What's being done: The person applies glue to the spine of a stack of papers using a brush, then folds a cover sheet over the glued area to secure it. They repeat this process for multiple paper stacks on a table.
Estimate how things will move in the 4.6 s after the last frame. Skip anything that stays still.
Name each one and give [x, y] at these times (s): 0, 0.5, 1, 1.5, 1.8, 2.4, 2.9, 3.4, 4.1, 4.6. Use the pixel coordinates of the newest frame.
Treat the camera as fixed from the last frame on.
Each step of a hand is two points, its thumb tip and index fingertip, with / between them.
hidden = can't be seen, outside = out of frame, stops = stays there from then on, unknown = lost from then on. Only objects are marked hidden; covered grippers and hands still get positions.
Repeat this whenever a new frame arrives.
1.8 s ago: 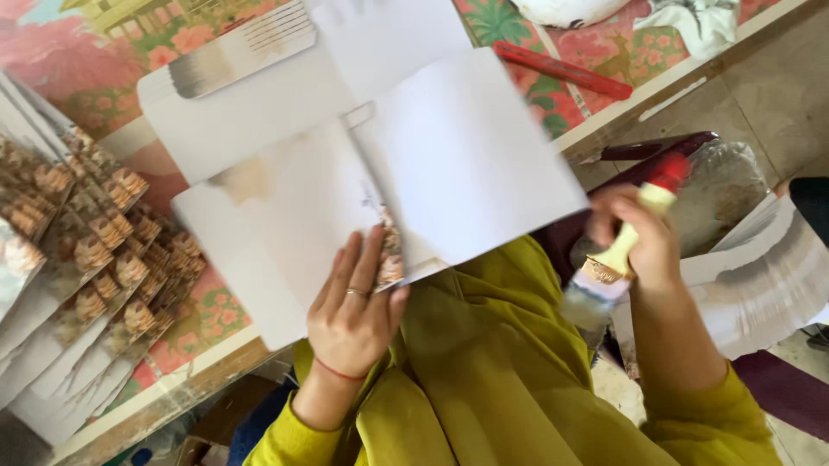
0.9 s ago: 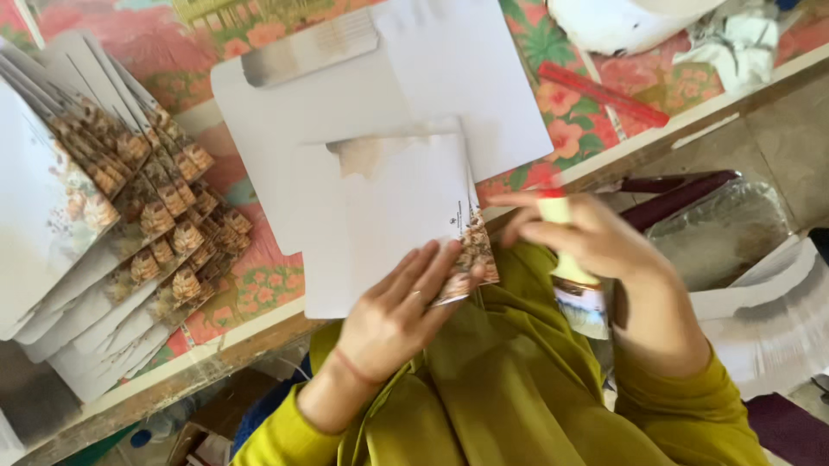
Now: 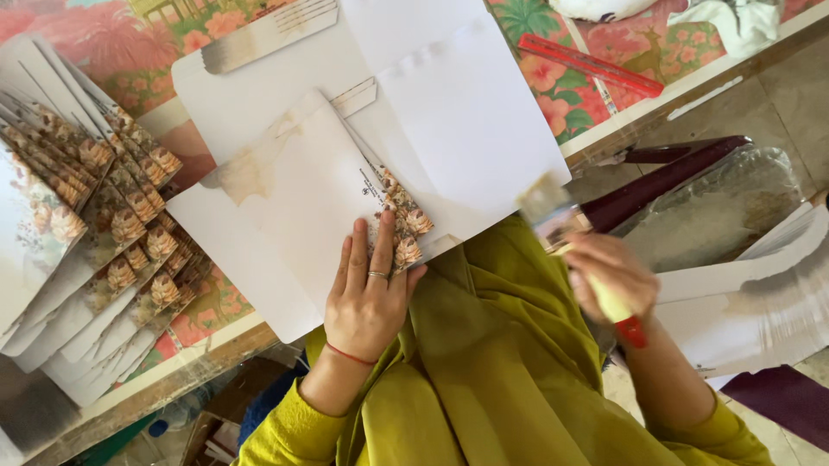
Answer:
yellow glue brush with red tip: [578, 259] [601, 263] [569, 252] [428, 206] [603, 211] [545, 266] [564, 263] [562, 281] [536, 255] [649, 239]
small stack of folded floral envelopes: [301, 211] [302, 218] [291, 224] [226, 189] [330, 224] [299, 213] [301, 208] [325, 211] [352, 217] [278, 174]
white envelope sheet: [453, 142] [459, 148] [477, 148] [362, 187] hidden hidden hidden hidden hidden hidden
white envelope sheet: hidden hidden hidden [468, 125] [468, 125] [460, 145] [463, 142] [504, 153] hidden hidden
left hand: [428, 265]/[397, 254] [425, 276]/[400, 253] [409, 288]/[393, 280] [322, 315]/[306, 278] [399, 315]/[401, 294] [420, 269]/[396, 253] [425, 276]/[391, 279] [437, 281]/[411, 286] [417, 297]/[428, 288] [411, 235]/[384, 211]
right hand: [561, 285]/[557, 274] [588, 273]/[588, 268] [545, 196]/[536, 170] [423, 222]/[416, 159] [580, 178]/[552, 158] [537, 282]/[535, 277] [553, 277]/[557, 272] [546, 198]/[529, 183] [490, 219]/[480, 218] [669, 260]/[652, 240]

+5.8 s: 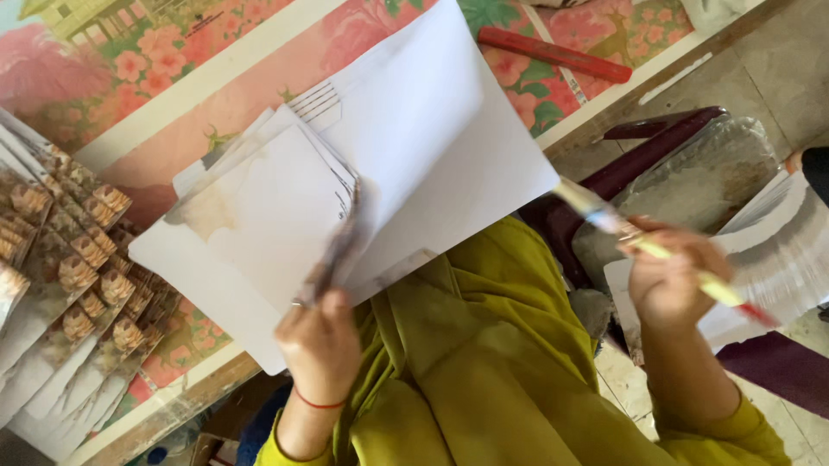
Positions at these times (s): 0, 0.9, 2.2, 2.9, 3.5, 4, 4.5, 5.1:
yellow glue brush with red tip: [650, 246] [404, 231] [563, 269] [592, 268] [520, 278] [404, 224] [630, 224] [566, 250]
small stack of folded floral envelopes: [253, 233] [200, 262] [263, 237] [257, 237] [262, 246] [192, 226] [202, 226] [268, 240]
white envelope sheet: [421, 149] [330, 220] hidden hidden hidden hidden hidden hidden
white envelope sheet: hidden [440, 121] [427, 141] [422, 145] [442, 147] [334, 204] hidden hidden
left hand: [335, 287]/[341, 288] [242, 377]/[219, 329] [395, 283]/[370, 265] [392, 284]/[372, 272] [388, 298]/[365, 289] [285, 379]/[267, 337] [276, 318]/[284, 310] [396, 284]/[375, 264]
right hand: [674, 262]/[668, 256] [405, 244]/[391, 179] [555, 293]/[553, 293] [582, 271]/[576, 258] [461, 185]/[446, 185] [402, 237]/[382, 173] [690, 162]/[626, 151] [552, 269]/[547, 257]

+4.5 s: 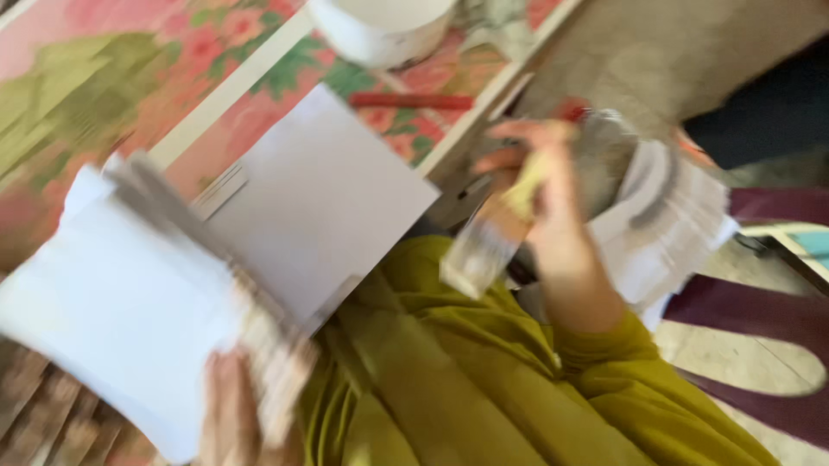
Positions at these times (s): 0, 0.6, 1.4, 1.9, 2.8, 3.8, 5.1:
yellow glue brush with red tip: [512, 207] [485, 245] [550, 232] [380, 243] [536, 200] [505, 239] [350, 271]
small stack of folded floral envelopes: [149, 304] [212, 300] [179, 306] [213, 298] [149, 310] [201, 294] [156, 295]
white envelope sheet: [317, 201] [306, 184] [238, 185] [284, 218] hidden hidden hidden
white envelope sheet: hidden hidden [294, 180] [294, 180] [294, 180] [312, 179] [283, 265]
left hand: [235, 373]/[245, 366] [339, 311]/[316, 298] [263, 357]/[285, 386] [312, 330]/[314, 315] [285, 356]/[286, 331] [330, 312]/[312, 302] [266, 409]/[221, 392]
right hand: [532, 148]/[490, 153] [479, 266]/[472, 256] [568, 194]/[548, 217] [350, 263]/[334, 233] [592, 195]/[546, 176] [503, 248]/[500, 240] [349, 282]/[325, 236]

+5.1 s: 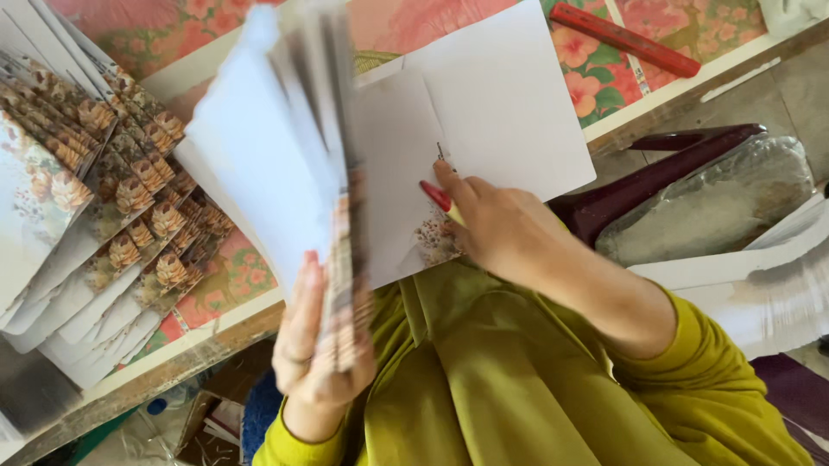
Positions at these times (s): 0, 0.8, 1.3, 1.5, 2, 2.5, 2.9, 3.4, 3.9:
yellow glue brush with red tip: [453, 212] [735, 197] [820, 171] [731, 216] [629, 226] [637, 265] [640, 234] [576, 190] [560, 209]
small stack of folded floral envelopes: [285, 168] [350, 196] [329, 184] [330, 175] [339, 172] [339, 178] [335, 179] [362, 180] [391, 186]
white envelope sheet: [505, 104] [500, 148] [499, 144] [497, 113] [487, 104] [501, 111] [491, 108] [487, 162] hidden
left hand: [357, 330]/[324, 298] [431, 283]/[430, 267] [437, 267]/[416, 267] [449, 251]/[423, 243] [454, 234]/[428, 216] [453, 241]/[432, 220] [451, 245]/[428, 217] [443, 258]/[446, 239] [469, 292]/[466, 264]
right hand: [450, 223]/[441, 164] [692, 137]/[681, 116] outside/[817, 150] [747, 244]/[727, 242] [610, 240]/[608, 231] [616, 293]/[617, 278] [623, 241]/[625, 236] [534, 177]/[531, 131] [527, 185]/[516, 189]

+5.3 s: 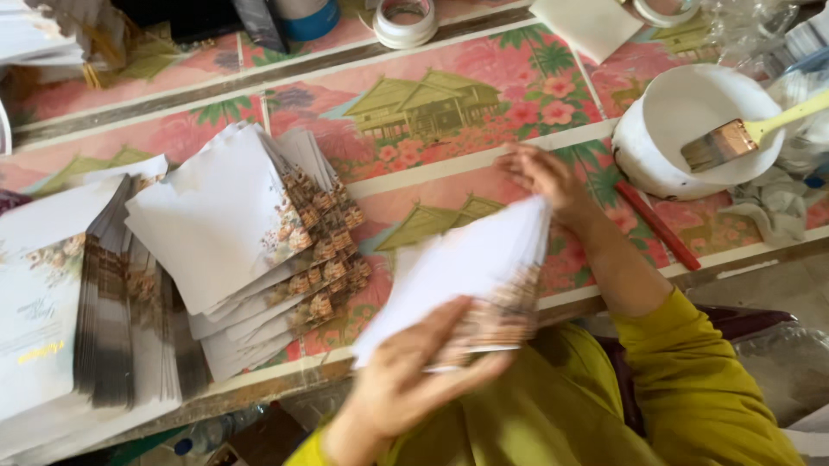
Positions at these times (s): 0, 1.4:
small stack of folded floral envelopes: [460, 285] [270, 240]
left hand: [464, 363]/[455, 319] [262, 319]/[233, 283]
right hand: [523, 161]/[505, 150] [328, 235]/[331, 224]

